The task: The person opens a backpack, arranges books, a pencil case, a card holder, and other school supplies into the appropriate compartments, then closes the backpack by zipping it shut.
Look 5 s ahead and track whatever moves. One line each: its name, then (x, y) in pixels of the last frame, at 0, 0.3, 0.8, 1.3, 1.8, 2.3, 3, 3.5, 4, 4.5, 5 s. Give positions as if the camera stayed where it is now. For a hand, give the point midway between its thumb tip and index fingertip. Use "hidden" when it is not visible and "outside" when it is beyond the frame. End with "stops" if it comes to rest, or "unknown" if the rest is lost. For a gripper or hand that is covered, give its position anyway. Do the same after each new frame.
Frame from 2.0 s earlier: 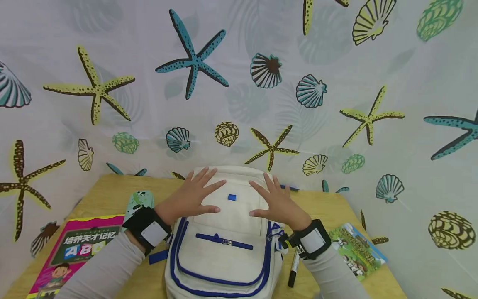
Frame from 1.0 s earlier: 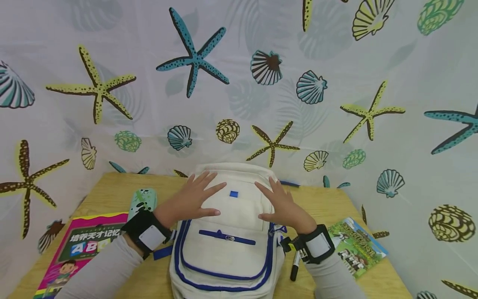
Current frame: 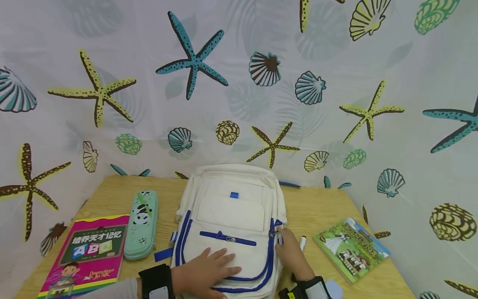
left hand: (237, 277) (238, 285) (229, 280) (227, 277) (228, 281) (229, 281) (228, 282) (228, 281) (232, 283) stops
right hand: (277, 231) (280, 233) (280, 235) (286, 248) (284, 235) (284, 228) (283, 226) (284, 232) (285, 235) (286, 244) (287, 257)

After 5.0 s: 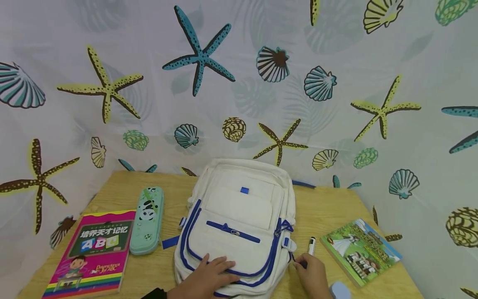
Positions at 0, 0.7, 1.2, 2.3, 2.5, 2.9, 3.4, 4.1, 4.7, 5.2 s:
left hand: (238, 283) (239, 283) (239, 282) (237, 280) (237, 279) (239, 280) (239, 274) (241, 270) stops
right hand: (293, 258) (294, 268) (290, 274) (279, 280) (277, 280) (281, 283) (279, 284) (268, 293) (258, 292) (251, 289)

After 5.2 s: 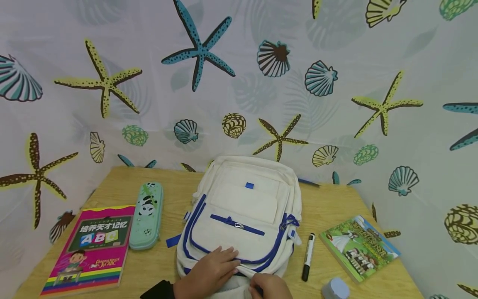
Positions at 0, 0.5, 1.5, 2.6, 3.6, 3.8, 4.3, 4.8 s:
left hand: (241, 262) (245, 267) (242, 281) (232, 279) (208, 278) (204, 278) (192, 273) (185, 266)
right hand: (250, 284) (239, 284) (243, 281) (249, 277) (247, 277) (248, 277) (250, 277) (252, 277)

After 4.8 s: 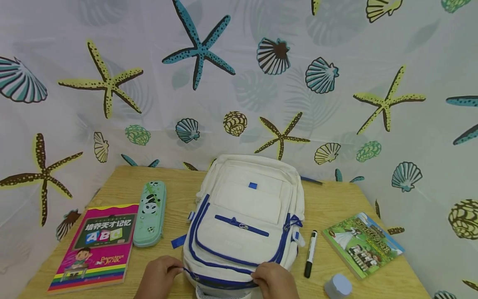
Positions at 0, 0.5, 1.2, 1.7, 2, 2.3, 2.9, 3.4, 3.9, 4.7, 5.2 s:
left hand: (187, 263) (185, 257) (187, 248) (185, 242) (187, 236) (189, 233) (199, 222) (201, 216) (200, 216) (216, 225) (231, 225)
right hand: (254, 273) (256, 271) (260, 269) (264, 264) (268, 262) (270, 259) (274, 257) (275, 256) (276, 253) (279, 240) (279, 232)

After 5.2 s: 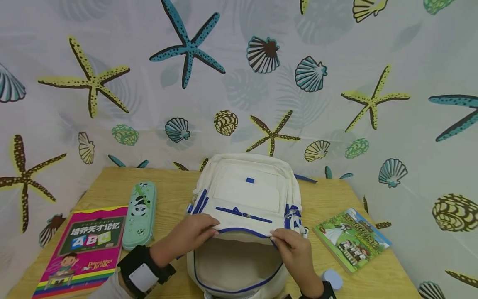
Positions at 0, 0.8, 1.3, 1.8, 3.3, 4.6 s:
left hand: (222, 226) (223, 195) (223, 190) (222, 193) (224, 196) (223, 190)
right hand: (271, 231) (290, 222) (334, 217) (362, 246) (355, 245) unknown

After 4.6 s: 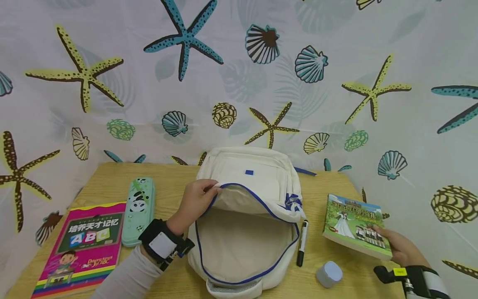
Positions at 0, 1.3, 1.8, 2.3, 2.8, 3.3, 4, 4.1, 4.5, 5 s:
green illustrated storybook: hidden (308, 259) (284, 248) (265, 240) (249, 233) (247, 234) (236, 241) stops
left hand: (223, 185) (224, 176) (225, 177) (225, 178) (224, 175) (222, 173) (216, 172) (214, 171) (210, 173) (205, 181)

